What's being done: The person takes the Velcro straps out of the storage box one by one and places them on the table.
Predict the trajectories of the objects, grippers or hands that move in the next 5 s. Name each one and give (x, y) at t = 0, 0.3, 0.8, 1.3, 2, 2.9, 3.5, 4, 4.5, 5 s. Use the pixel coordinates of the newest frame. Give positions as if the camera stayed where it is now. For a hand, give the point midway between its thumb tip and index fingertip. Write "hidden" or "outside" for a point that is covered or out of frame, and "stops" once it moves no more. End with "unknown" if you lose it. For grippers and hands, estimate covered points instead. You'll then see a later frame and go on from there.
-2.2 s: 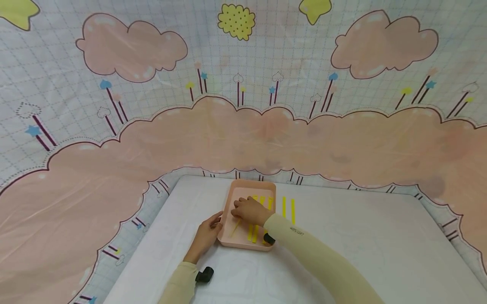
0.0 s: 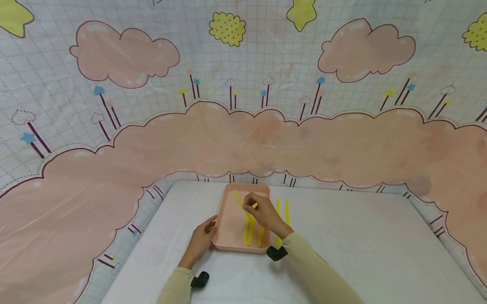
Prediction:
yellow Velcro strap: (245, 209) (247, 208) (252, 209) (262, 211) (283, 210) (301, 218) (301, 220) (301, 221) (299, 225) (299, 225)
right hand: (239, 206) (242, 204) (248, 204) (258, 202) (278, 202) (297, 209) (297, 211) (298, 214) stops

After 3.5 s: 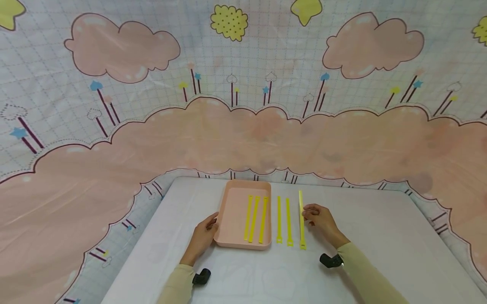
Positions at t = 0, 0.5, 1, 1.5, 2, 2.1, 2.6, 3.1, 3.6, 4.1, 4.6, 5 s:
right hand: (298, 211) (299, 214) (298, 216) (299, 216) (297, 216) (296, 216) (288, 217) (277, 218) (265, 214) (255, 210) (247, 212) (243, 213)

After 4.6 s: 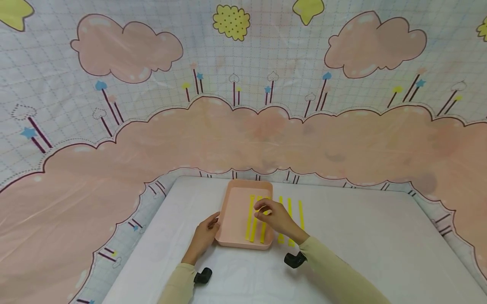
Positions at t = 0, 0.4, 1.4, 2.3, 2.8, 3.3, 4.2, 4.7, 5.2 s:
yellow Velcro strap: (250, 217) (250, 217) (249, 217) (248, 217) (248, 217) (246, 217) (242, 207) (254, 204) (259, 200)
right hand: (250, 212) (245, 212) (243, 216) (242, 217) (240, 218) (238, 217) (238, 206) (244, 199) (255, 196)

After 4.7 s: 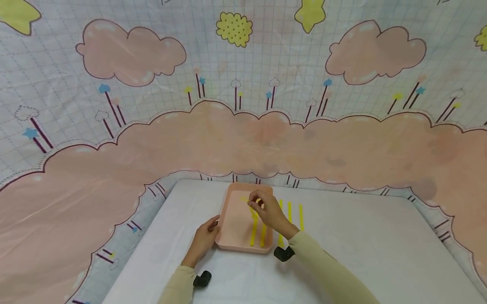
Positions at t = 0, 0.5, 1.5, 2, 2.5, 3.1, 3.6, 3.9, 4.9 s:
yellow Velcro strap: (253, 208) (258, 204) (279, 210) (290, 213) (301, 216) (312, 221) (316, 223) (316, 228) (314, 229)
right hand: (243, 203) (255, 200) (275, 202) (286, 205) (297, 207) (308, 209) (313, 212) (312, 216) (311, 219)

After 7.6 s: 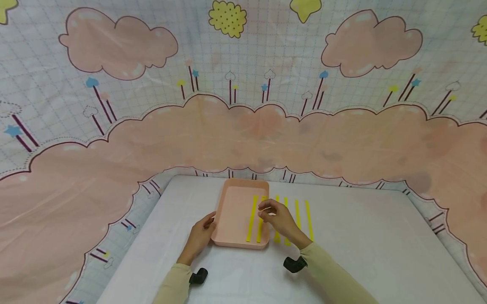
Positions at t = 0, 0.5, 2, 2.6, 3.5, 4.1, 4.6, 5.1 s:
yellow Velcro strap: (252, 218) (252, 218) (252, 219) (251, 218) (249, 220) (249, 220) (245, 219) (244, 211)
right hand: (253, 210) (249, 211) (244, 219) (244, 219) (241, 222) (240, 223) (240, 217) (240, 212)

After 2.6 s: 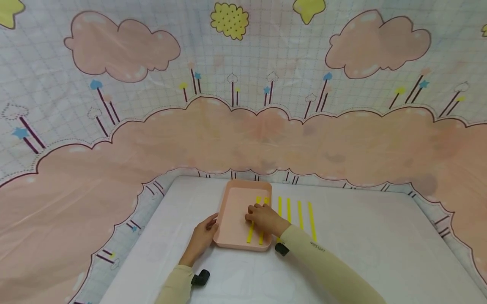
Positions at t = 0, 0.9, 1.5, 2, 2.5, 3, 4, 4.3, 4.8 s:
yellow Velcro strap: (253, 220) (251, 222) (251, 223) (247, 222) (246, 214) (255, 213) (271, 208) (280, 209) (293, 211)
right hand: (246, 221) (243, 224) (242, 225) (242, 220) (242, 214) (249, 204) (268, 198) (276, 199) (289, 201)

